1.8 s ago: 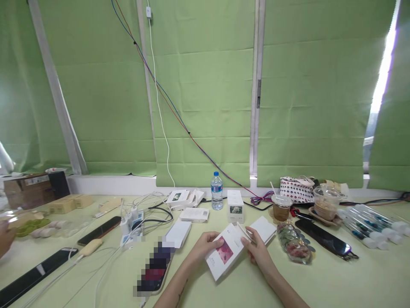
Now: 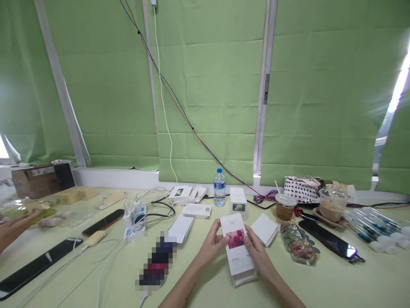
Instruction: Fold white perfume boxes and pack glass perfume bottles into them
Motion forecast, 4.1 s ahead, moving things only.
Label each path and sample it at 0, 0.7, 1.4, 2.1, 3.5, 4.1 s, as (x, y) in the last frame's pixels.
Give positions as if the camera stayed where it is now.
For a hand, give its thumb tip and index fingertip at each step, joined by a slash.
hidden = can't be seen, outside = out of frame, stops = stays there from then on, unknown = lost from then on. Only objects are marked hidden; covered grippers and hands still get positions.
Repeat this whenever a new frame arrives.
white perfume box with pink flower print: (238, 248) (232, 234) (234, 234) (235, 235) (234, 231) (234, 231)
left hand: (230, 235)/(229, 222) (224, 228)/(227, 229) (229, 253)/(229, 229) (232, 252)/(231, 228) (230, 249)/(231, 228) (230, 245)/(231, 229)
right hand: (246, 233)/(241, 224) (245, 244)/(235, 226) (244, 246)/(238, 231) (246, 240)/(239, 229) stops

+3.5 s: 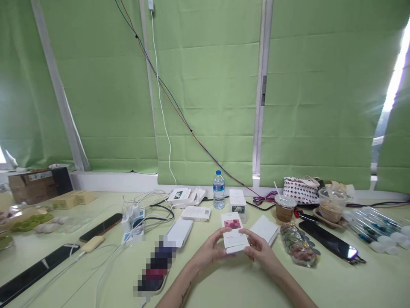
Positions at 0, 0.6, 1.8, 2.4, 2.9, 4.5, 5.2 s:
white perfume box with pink flower print: (234, 234) (234, 234) (235, 230) (234, 226) (234, 232) (225, 233) (234, 238)
left hand: (230, 253)/(231, 231) (230, 249)/(231, 232) (232, 252)/(230, 222) (235, 253)/(232, 229) (227, 245)/(215, 215) (235, 247)/(220, 222) (238, 254)/(229, 228)
right hand: (245, 247)/(239, 232) (244, 245)/(240, 233) (243, 246)/(240, 234) (248, 240)/(244, 222) (247, 240)/(240, 228) (246, 254)/(231, 234) (243, 247)/(238, 252)

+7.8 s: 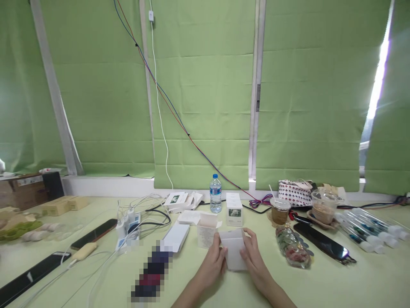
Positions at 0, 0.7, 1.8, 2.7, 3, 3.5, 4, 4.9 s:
white perfume box with pink flower print: (207, 233) (207, 233) (208, 230) (248, 232) (246, 232) (244, 233) (242, 234) (237, 238)
plain white cardboard insert: (233, 250) (237, 252) (236, 245) (266, 226) (264, 227) (262, 227) (258, 228) hidden
left hand: (227, 245)/(226, 235) (230, 250)/(233, 240) (214, 235)/(199, 217) (223, 255)/(236, 236) (226, 259)/(233, 233) (225, 254)/(230, 230) (224, 252)/(231, 235) (223, 251)/(229, 235)
right hand: (243, 247)/(236, 234) (245, 243)/(239, 246) (251, 235)/(248, 245) (272, 226)/(269, 236) (271, 227)/(268, 236) (265, 228)/(262, 237) (266, 226)/(264, 235) (254, 237)/(248, 234)

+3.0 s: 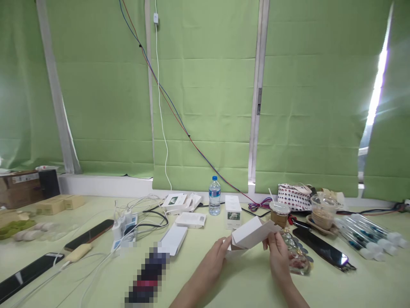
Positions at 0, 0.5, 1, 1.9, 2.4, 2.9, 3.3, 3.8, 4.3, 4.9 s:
white perfume box with pink flower print: (245, 236) (243, 238) (241, 238) (236, 242) (233, 253) (233, 254) (232, 254) (232, 253) (231, 250) (236, 248)
left hand: (224, 263)/(232, 237) (224, 259)/(229, 234) (222, 257)/(230, 239) (221, 255)/(228, 239) (225, 262)/(227, 238) (223, 262)/(228, 239) (224, 260)/(227, 236) (224, 259)/(227, 236) (224, 245)/(227, 242) (229, 242)/(233, 248)
right hand: (271, 231)/(267, 241) (265, 232)/(262, 242) (266, 231)/(263, 240) (253, 241)/(247, 238) (248, 246)/(242, 240) (249, 246)/(242, 250) (245, 246)/(239, 241) (246, 245)/(240, 246) (244, 246)/(237, 244) (247, 244)/(243, 238)

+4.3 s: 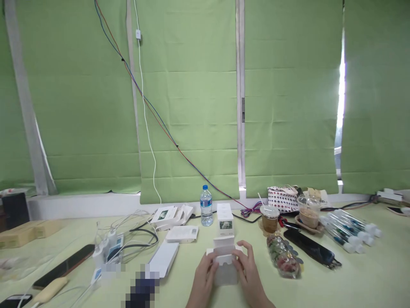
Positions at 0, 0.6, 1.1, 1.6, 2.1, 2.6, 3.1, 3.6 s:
white perfume box with pink flower print: (225, 264) (230, 260) (229, 260) (230, 257) (238, 253) (237, 253) (236, 249) (236, 248)
left hand: (217, 260)/(220, 256) (222, 256)/(226, 261) (222, 256)/(226, 260) (221, 258)/(219, 241) (223, 276)/(219, 249) (229, 282)/(223, 248) (224, 277)/(226, 245) (223, 276)/(227, 243)
right hand: (237, 258)/(231, 257) (241, 256)/(236, 249) (241, 255)/(238, 247) (239, 257)/(246, 238) (243, 256)/(243, 247) (241, 255)/(245, 243) (246, 249)/(242, 238) (252, 248)/(247, 240)

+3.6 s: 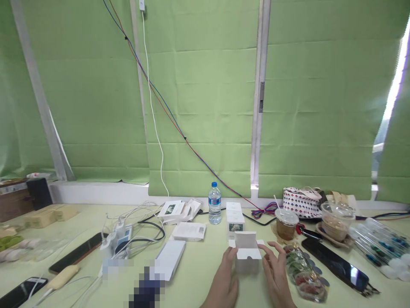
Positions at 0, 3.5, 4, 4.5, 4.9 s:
white perfume box with pink flower print: (247, 256) (225, 257) (242, 254) stops
glass perfume bottle with pink contents: (311, 287) (311, 287) (313, 280) outside (278, 307)
left hand: (232, 285)/(238, 250) (230, 242)/(237, 240) (236, 254)/(231, 244) outside/(265, 292) outside/(284, 302)
right hand: (267, 259)/(260, 248) outside/(244, 302) (311, 279)/(309, 262) outside (328, 276)/(330, 271)

